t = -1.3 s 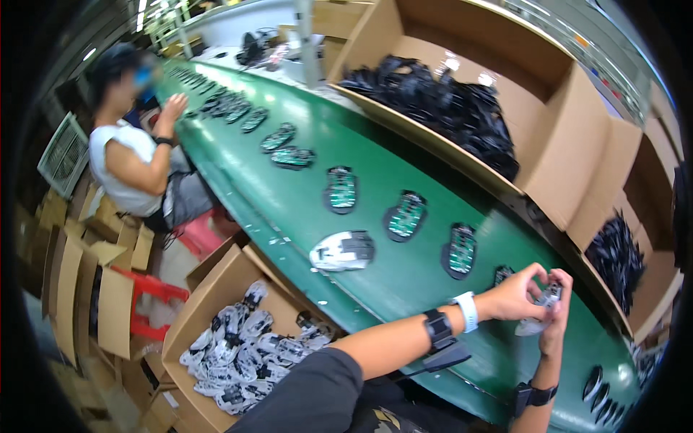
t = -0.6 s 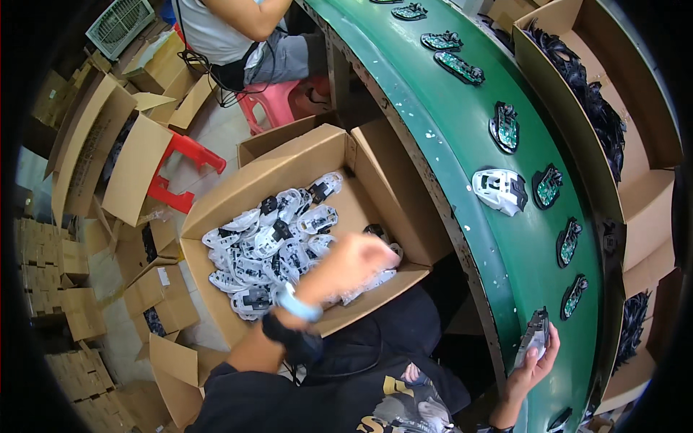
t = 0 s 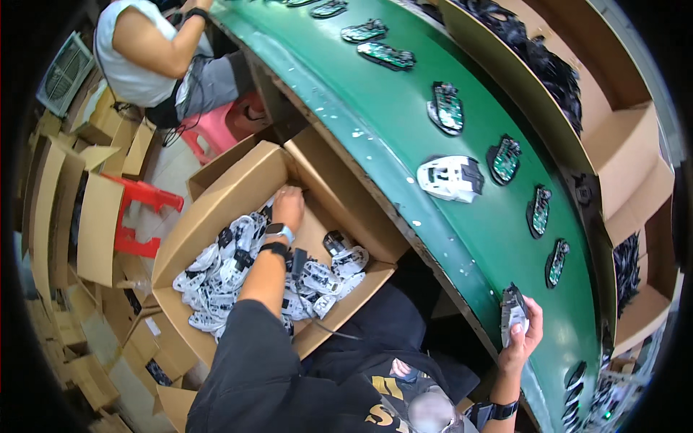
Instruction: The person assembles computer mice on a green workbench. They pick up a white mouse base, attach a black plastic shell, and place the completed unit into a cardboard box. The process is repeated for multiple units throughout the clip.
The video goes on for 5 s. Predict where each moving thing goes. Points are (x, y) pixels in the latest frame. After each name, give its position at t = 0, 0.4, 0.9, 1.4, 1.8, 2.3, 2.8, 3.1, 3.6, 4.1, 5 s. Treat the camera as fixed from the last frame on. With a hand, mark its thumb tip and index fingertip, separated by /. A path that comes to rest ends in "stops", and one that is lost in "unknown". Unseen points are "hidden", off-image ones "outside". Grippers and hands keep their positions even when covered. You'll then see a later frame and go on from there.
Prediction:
white and black mouse shell: (513, 315) (516, 316) (559, 362) (555, 353) (555, 347) (581, 287) (579, 272) (575, 252) (565, 224) (568, 221) (569, 241)
small black button piece: hidden (387, 280) (547, 368) (550, 360) (550, 350) hidden hidden hidden hidden hidden hidden
left hand: (300, 196)/(300, 195) (384, 285)/(384, 280) (528, 377)/(552, 384) (529, 378)/(550, 371) (522, 373)/(547, 358) (587, 290)/(593, 258) (580, 280)/(586, 243) (580, 248)/(578, 219) (570, 214)/(564, 190) (576, 213)/(568, 186) (577, 235)/(577, 208)
right hand: (516, 325)/(524, 298) (516, 326)/(524, 298) (560, 378)/(564, 340) (557, 365)/(562, 333) (552, 360)/(561, 327) (596, 291)/(603, 274) (612, 238)/(612, 233) (624, 176)/(622, 170) (567, 138)/(559, 129) (549, 127)/(556, 127) (590, 296)/(598, 291)

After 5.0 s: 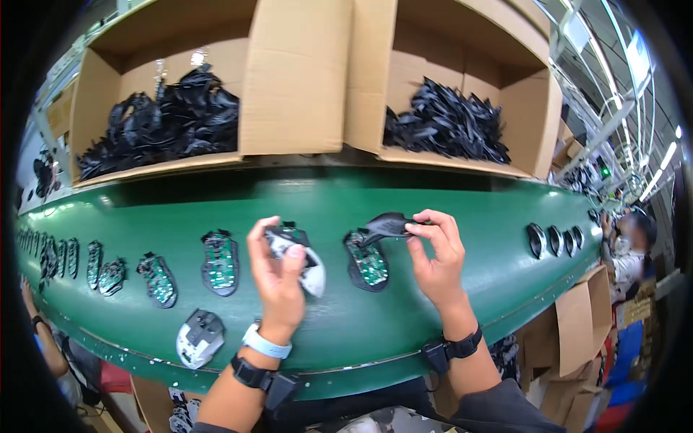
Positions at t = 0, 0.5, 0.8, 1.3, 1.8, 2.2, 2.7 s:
white and black mouse shell: (297, 260) (313, 268) (315, 266) (310, 271) (323, 273) (344, 281) (372, 253)
black curved side panel: hidden hidden (349, 274) (332, 289) (332, 289) (345, 291) (365, 260)
black curved side panel: (390, 225) (415, 266) (464, 261) stops
left hand: (295, 246)/(276, 219) (324, 266)/(298, 220) (349, 284)/(305, 221) (328, 272)/(296, 236) (313, 281)/(302, 247) (335, 279)/(329, 237) (275, 248)/(285, 239)
right hand: (410, 238)/(409, 229) (432, 266)/(428, 251) (351, 270)/(349, 245) (327, 283)/(329, 239) (323, 300)/(322, 252) (337, 304)/(329, 260) (369, 252)/(368, 231)

